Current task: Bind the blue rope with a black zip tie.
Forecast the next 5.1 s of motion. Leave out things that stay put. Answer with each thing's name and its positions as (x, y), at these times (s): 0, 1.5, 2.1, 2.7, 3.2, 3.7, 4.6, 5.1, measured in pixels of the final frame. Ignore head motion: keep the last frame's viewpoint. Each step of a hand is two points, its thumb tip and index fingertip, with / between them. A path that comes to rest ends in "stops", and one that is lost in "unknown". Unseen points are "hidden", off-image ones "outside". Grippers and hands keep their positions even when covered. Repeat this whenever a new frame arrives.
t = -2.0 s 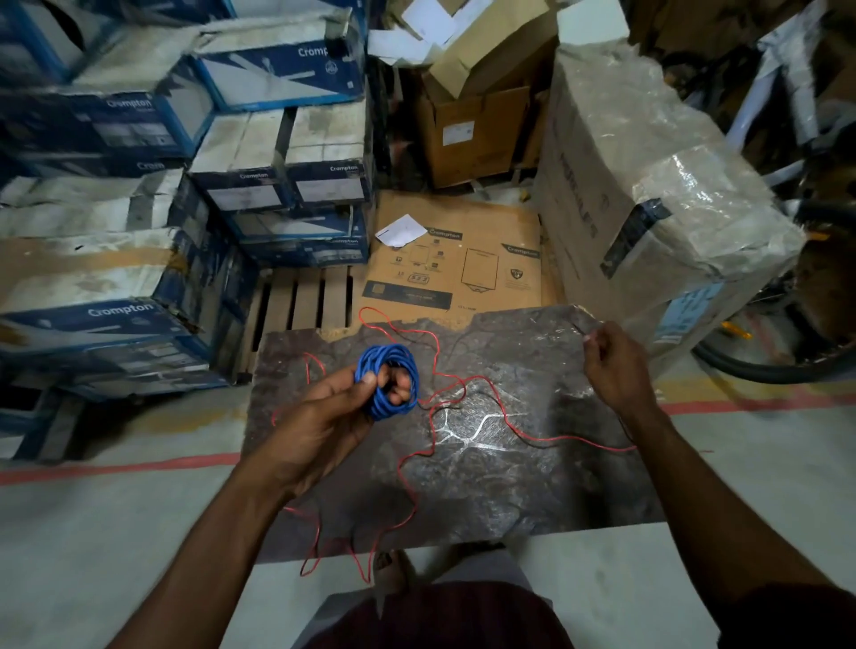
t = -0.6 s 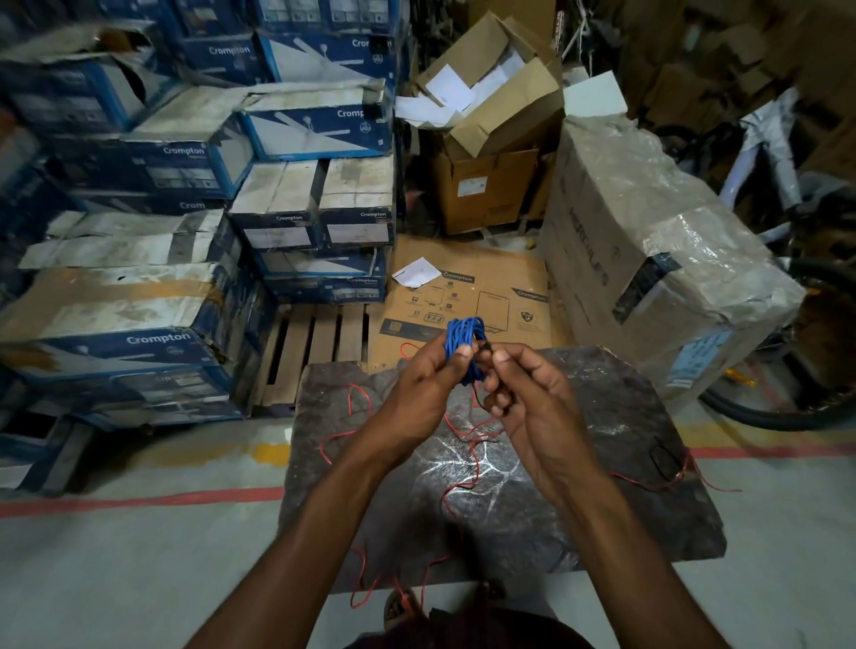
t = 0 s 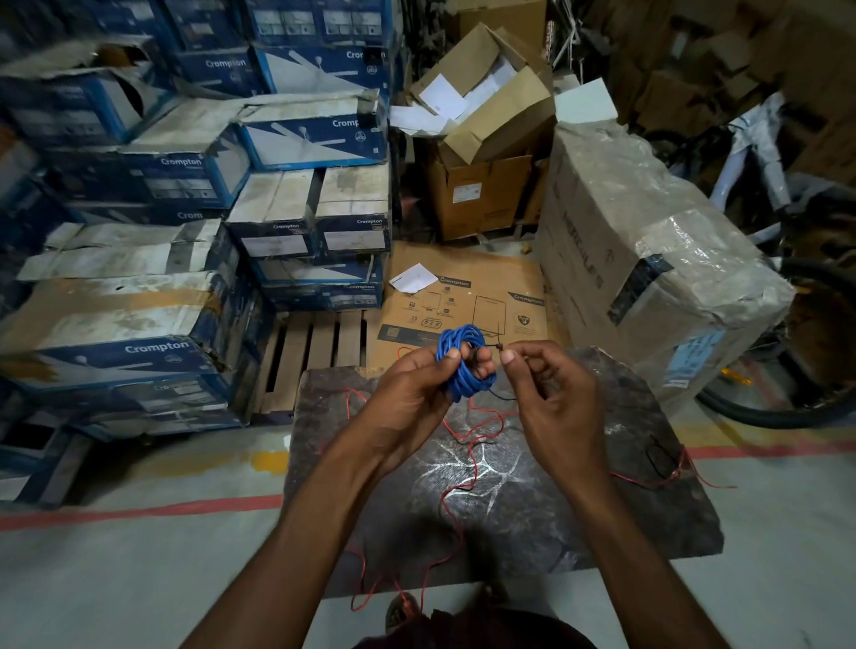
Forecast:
coiled blue rope: (464, 361) (494, 358) (502, 359) (533, 346) (550, 352) (567, 366) (539, 357) (542, 365)
black zip tie: (496, 351) (572, 369) (666, 319) (649, 425) (600, 363) (588, 364) (566, 365) (588, 406)
left hand: (461, 355)/(475, 356) (492, 356)/(505, 357) (494, 361)/(510, 364) (525, 350)/(544, 356) (548, 362)/(560, 369) (556, 371)/(580, 380) (532, 361)/(549, 372) (540, 377)/(559, 383)
right hand: (508, 355)/(503, 357) (631, 339)/(633, 321) (677, 332)/(676, 311) (607, 386)/(587, 373) (578, 355)/(569, 332) (600, 346)/(557, 333) (571, 376)/(567, 366) (568, 373)/(598, 370)

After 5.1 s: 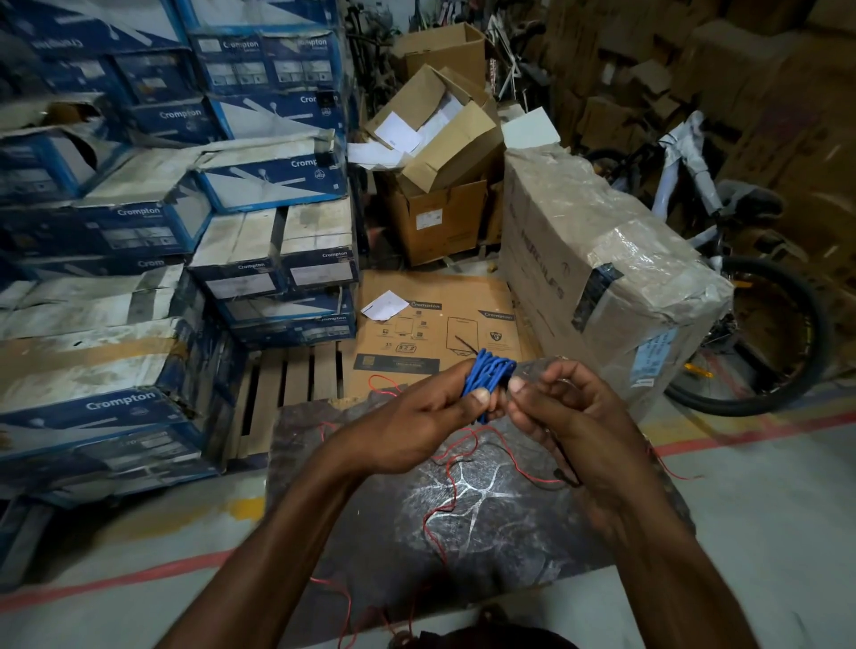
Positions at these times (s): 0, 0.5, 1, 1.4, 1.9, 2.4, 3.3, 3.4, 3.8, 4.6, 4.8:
coiled blue rope: (488, 379) (484, 376) (484, 382) (473, 379) (506, 403) (522, 430) (503, 423) (501, 420) (498, 438) (476, 433) (453, 413)
black zip tie: (532, 412) (527, 407) (536, 424) (525, 418) (540, 433) (546, 447) (530, 384) (525, 383) (512, 396) (505, 404) (465, 368)
left hand: (487, 390)/(505, 394) (482, 388)/(497, 392) (490, 386)/(505, 401) (475, 387)/(492, 397) (514, 419)/(508, 421) (524, 451)/(534, 428) (508, 434)/(520, 439) (508, 431)/(518, 439) (506, 413)/(512, 460) (453, 400)/(470, 428) (424, 376)/(436, 366)
right hand: (512, 384)/(538, 379) (514, 384)/(527, 388) (524, 386)/(527, 391) (613, 389)/(537, 406) (570, 372)/(560, 359) (511, 389)/(507, 390) (550, 360)/(551, 366) (558, 360)/(555, 370) (546, 374)/(541, 376) (523, 359)/(516, 366) (497, 339)/(492, 349)

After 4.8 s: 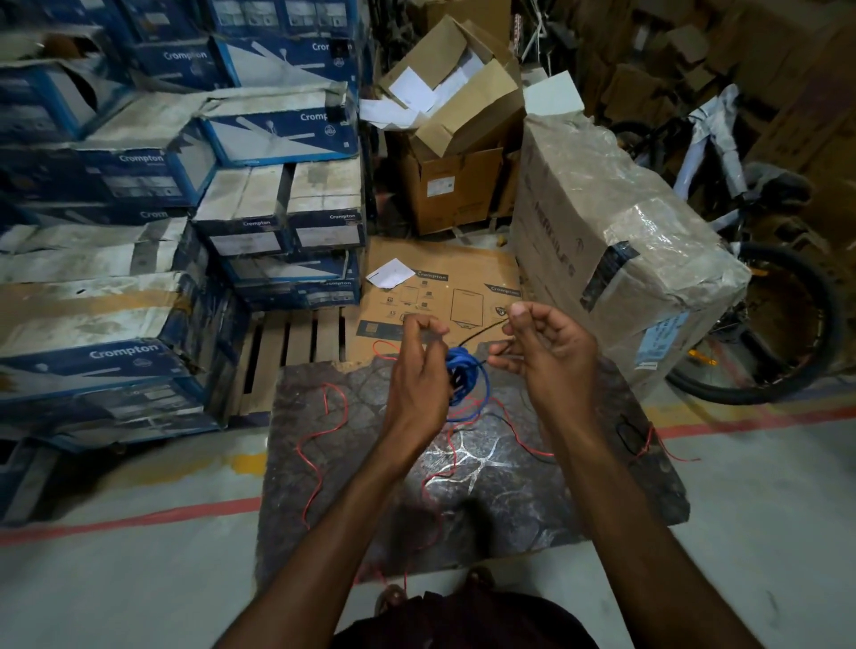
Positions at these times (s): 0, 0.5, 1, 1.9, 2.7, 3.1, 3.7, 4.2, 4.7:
coiled blue rope: (463, 379) (437, 352) (434, 356) (436, 353) (439, 354) (440, 357) (446, 359) (450, 356) (451, 366)
black zip tie: (479, 333) (454, 309) (458, 309) (469, 306) (473, 309) (473, 310) (481, 317) (480, 306) (481, 309)
left hand: (435, 340)/(449, 330) (418, 298)/(428, 303) (448, 311)/(448, 321) (446, 308)/(454, 314) (452, 309)/(463, 317) (452, 310)/(465, 319) (462, 314)/(470, 326) (459, 310)/(472, 320) (462, 312)/(474, 317)
right hand: (515, 305)/(508, 316) (485, 282)/(479, 289) (475, 288)/(471, 288) (491, 295)/(494, 277) (495, 304)/(498, 283) (495, 309)/(499, 286) (503, 309)/(506, 290) stops

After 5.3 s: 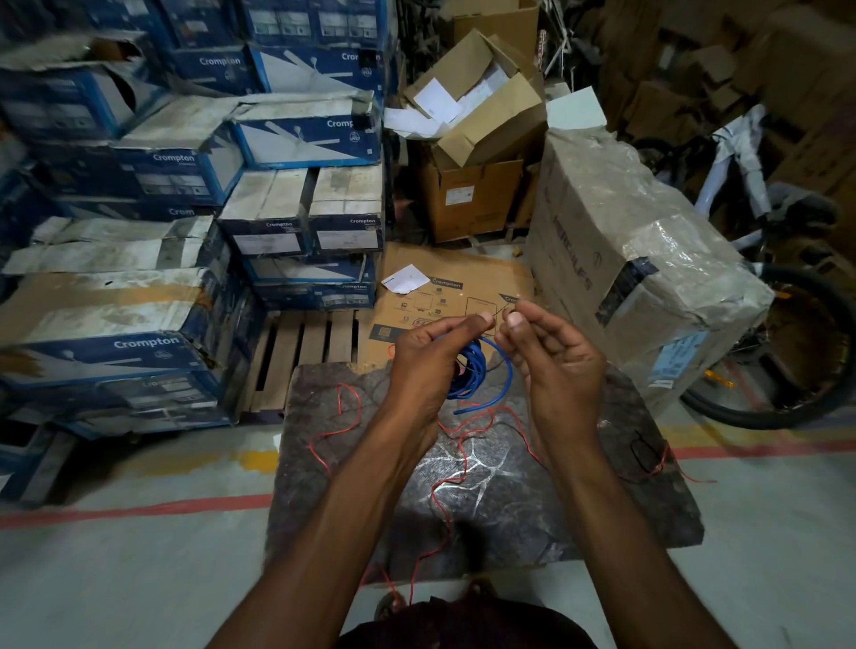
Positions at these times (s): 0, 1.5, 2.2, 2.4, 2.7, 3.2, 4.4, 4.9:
coiled blue rope: (471, 371) (468, 366) (470, 384) (471, 386) (472, 392) (478, 400) (475, 389) (494, 372)
black zip tie: (499, 316) (504, 320) (511, 371) (512, 367) (513, 328) (530, 324) (498, 307) (509, 290)
left hand: (489, 318)/(492, 323) (490, 318)/(494, 328) (506, 342)/(501, 348) (502, 344)/(495, 356) (483, 348)/(484, 357) (481, 358)/(487, 364) (471, 353)/(464, 364) (477, 329)/(493, 354)
right hand: (512, 322)/(519, 305) (523, 318)/(517, 313) (520, 330)/(515, 332) (527, 324)/(520, 331) (556, 305)/(549, 307) (591, 283)/(581, 290) (521, 421)/(512, 403) (519, 411)/(510, 404)

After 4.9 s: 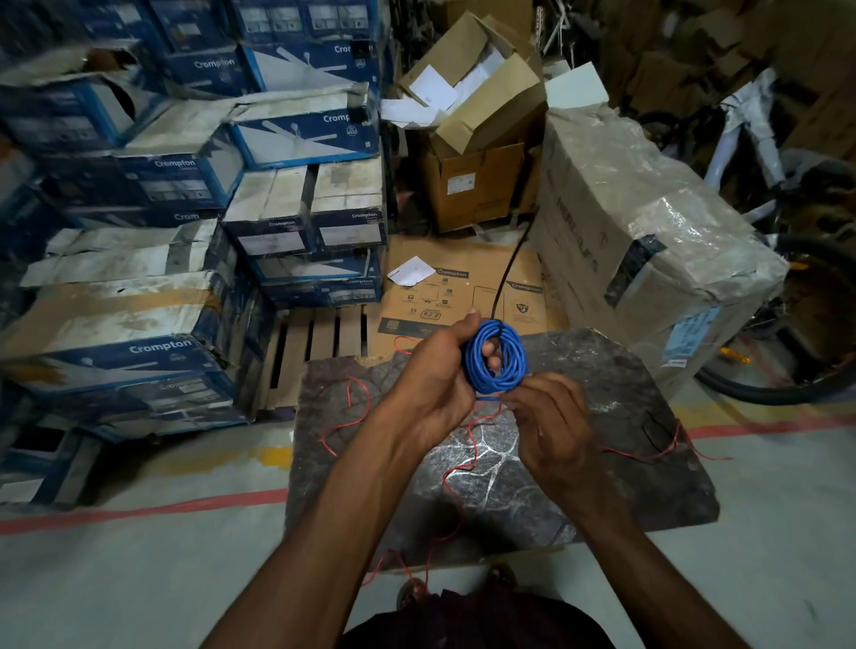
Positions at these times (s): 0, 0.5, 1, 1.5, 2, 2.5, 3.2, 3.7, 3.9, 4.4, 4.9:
coiled blue rope: (495, 357) (510, 339) (518, 339) (525, 358) (492, 380) (487, 390) (508, 392) (511, 368) (525, 370) (512, 369) (429, 355)
black zip tie: (506, 274) (505, 259) (533, 251) (525, 294) (503, 317) (515, 323) (561, 321) (557, 330) (567, 323) (559, 322) (492, 350)
left hand: (476, 315)/(492, 339) (482, 307)/(499, 317) (495, 311)/(503, 304) (495, 337)/(511, 331) (469, 342)/(481, 354) (486, 342)/(497, 360) (505, 356)/(510, 357) (511, 355)/(507, 347) (505, 353)/(513, 351) (494, 355)/(505, 372) (416, 356)/(420, 356)
right hand: (522, 394)/(512, 388) (518, 376)/(550, 371) (515, 372)/(530, 350) (504, 372)/(516, 379) (509, 320)/(515, 287) (521, 302)/(520, 291) (589, 299)/(556, 295) (590, 320)/(557, 336) (604, 308)/(569, 325) (573, 299)/(545, 319) (508, 329)/(493, 337)

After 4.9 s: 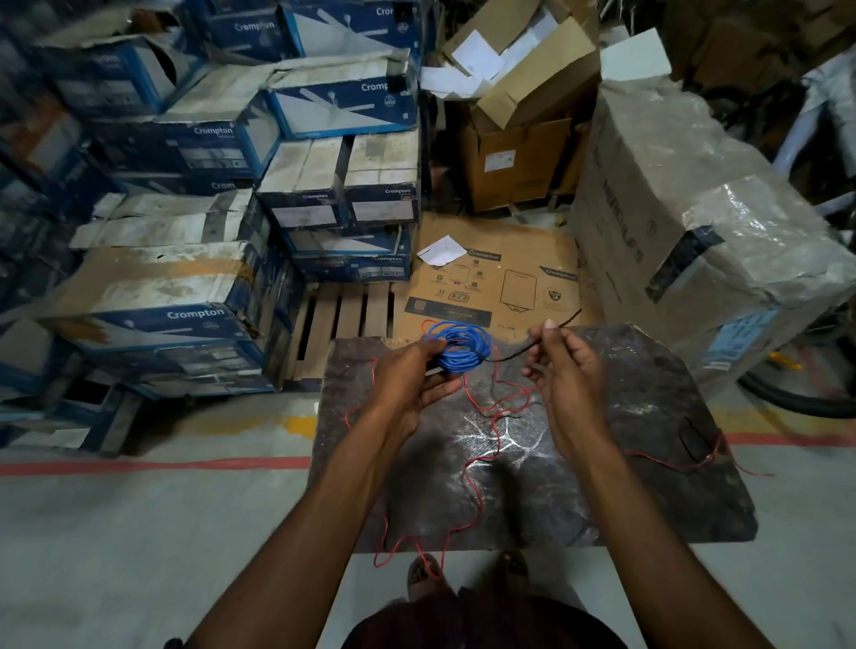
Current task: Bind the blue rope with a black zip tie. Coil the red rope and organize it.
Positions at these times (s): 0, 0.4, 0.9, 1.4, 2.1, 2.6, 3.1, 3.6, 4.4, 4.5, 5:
coiled blue rope: (459, 347) (389, 353) (349, 363) (356, 365) (373, 369) (353, 358) hidden hidden hidden hidden hidden
black zip tie: (527, 347) (427, 374) (370, 402) (361, 407) (358, 415) hidden hidden hidden hidden hidden hidden
thin red rope: (495, 418) (495, 418) (472, 404) (460, 394) (463, 402) (456, 375) (464, 376) (487, 371) (485, 376) (472, 366) (456, 360)
left hand: (445, 346)/(450, 346) (378, 352)/(386, 351) (339, 359)/(342, 358) (347, 359)/(348, 357) (364, 365)/(359, 358) (448, 278)/(463, 316) (442, 186)/(477, 199) (463, 242)/(481, 252) (452, 295)/(466, 314) (448, 285)/(457, 300) (441, 273)/(459, 281)
right hand: (546, 326)/(529, 333) (443, 382)/(446, 370) (412, 384)/(421, 394) (428, 367)/(421, 379) (486, 349)/(471, 359) (494, 289)/(481, 312) (469, 320)/(462, 353) (501, 354)/(490, 366) (507, 275)/(497, 281) (492, 303)/(480, 316) (461, 394)/(470, 408)

